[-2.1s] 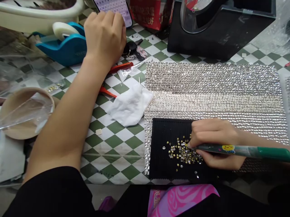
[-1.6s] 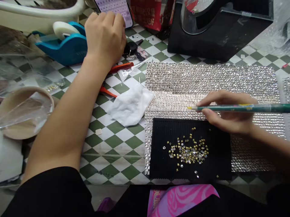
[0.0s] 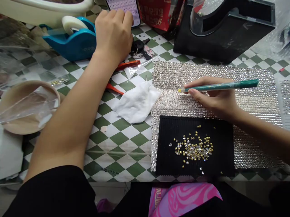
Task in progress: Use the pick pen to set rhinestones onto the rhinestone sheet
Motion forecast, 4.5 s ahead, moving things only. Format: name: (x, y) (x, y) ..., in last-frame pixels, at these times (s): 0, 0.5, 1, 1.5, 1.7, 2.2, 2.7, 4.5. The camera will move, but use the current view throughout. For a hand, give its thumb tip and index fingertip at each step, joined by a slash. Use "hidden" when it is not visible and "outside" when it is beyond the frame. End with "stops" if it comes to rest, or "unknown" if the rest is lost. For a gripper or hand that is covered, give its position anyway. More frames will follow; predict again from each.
green pick pen with yellow tip: (218, 87) (219, 86) (240, 157) (241, 131) (231, 101) (208, 98) (236, 156) (243, 113)
left hand: (136, 31)/(131, 23) (136, 30)/(131, 22) (130, 29)/(130, 24) (130, 29)/(130, 22) (135, 31)/(131, 21) (132, 29)/(131, 22) (132, 25)/(128, 21) unknown
right hand: (187, 91)/(183, 92) (188, 91)/(184, 92) (205, 144)/(196, 146) (205, 122)/(201, 123) (193, 97)/(190, 99) (181, 95)/(179, 98) (197, 144)/(190, 144) (210, 106)/(208, 107)

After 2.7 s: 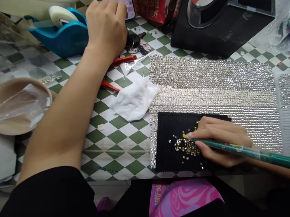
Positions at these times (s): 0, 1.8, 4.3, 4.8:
green pick pen with yellow tip: (236, 150) (243, 106) (204, 85) (227, 86)
white tissue: (134, 99) (134, 99) hidden (113, 96)
right hand: (196, 139)/(189, 140) (209, 101)/(207, 102) (174, 86)/(173, 89) (184, 88)/(183, 91)

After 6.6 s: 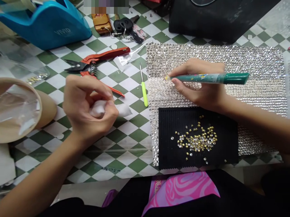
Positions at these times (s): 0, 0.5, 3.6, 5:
green pick pen with yellow tip: (207, 78) (242, 130) (245, 165) (233, 87)
white tissue: (103, 109) (104, 109) hidden (116, 103)
left hand: (112, 104)/(102, 99) (112, 105)/(106, 95) unknown
right hand: (171, 78)/(170, 82) (205, 126)/(198, 124) (210, 144)/(202, 147) (186, 89)/(182, 91)

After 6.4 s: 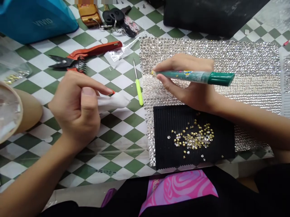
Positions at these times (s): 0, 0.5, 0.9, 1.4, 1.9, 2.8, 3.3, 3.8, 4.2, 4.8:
green pick pen with yellow tip: (193, 76) (197, 78) (252, 155) (254, 151) (195, 64) (241, 100) (252, 156) (252, 153) (252, 153) (218, 64)
left hand: (91, 88)/(112, 93) (88, 88)/(111, 93) (90, 91)/(110, 95) (91, 89)/(108, 95) (87, 84)/(106, 90) (89, 85)/(110, 92) stops
right hand: (158, 75)/(155, 77) (160, 75)/(158, 78) (219, 140)/(210, 134) (222, 138)/(213, 132) (152, 72)/(151, 74) (195, 99)/(189, 88) (215, 134)/(210, 133) (218, 133)/(212, 132) (217, 133)/(211, 132) (162, 74)/(162, 78)

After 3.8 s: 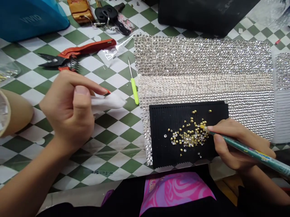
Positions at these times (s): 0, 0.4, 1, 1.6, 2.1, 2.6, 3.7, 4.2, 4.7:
green pick pen with yellow tip: (246, 149) (246, 149) (211, 62) (174, 65) (227, 90) (227, 161) (180, 78) (220, 158) (214, 114)
right hand: (213, 130)/(208, 130) (213, 131)/(207, 130) (156, 72)/(156, 76) (138, 70)/(144, 71) (184, 94)/(182, 93) (199, 146)/(189, 148) (151, 77)/(148, 81) (191, 147)/(181, 150) (177, 105)/(170, 105)

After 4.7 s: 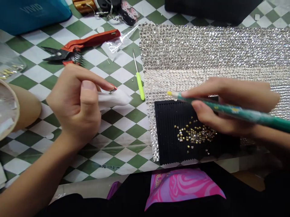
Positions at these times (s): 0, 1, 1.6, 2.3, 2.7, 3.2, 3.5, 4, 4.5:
green pick pen with yellow tip: (230, 110) (207, 97) (205, 103) (200, 100) (205, 116) (224, 104) (211, 98) (208, 100) (206, 99)
right hand: (187, 99)/(178, 100) (191, 91)/(186, 98) (188, 94)/(188, 102) (188, 93)/(188, 98) (195, 108)/(196, 112) (201, 98)/(199, 102) (198, 93)/(194, 99) (201, 90)/(198, 102) (197, 91)/(195, 100)

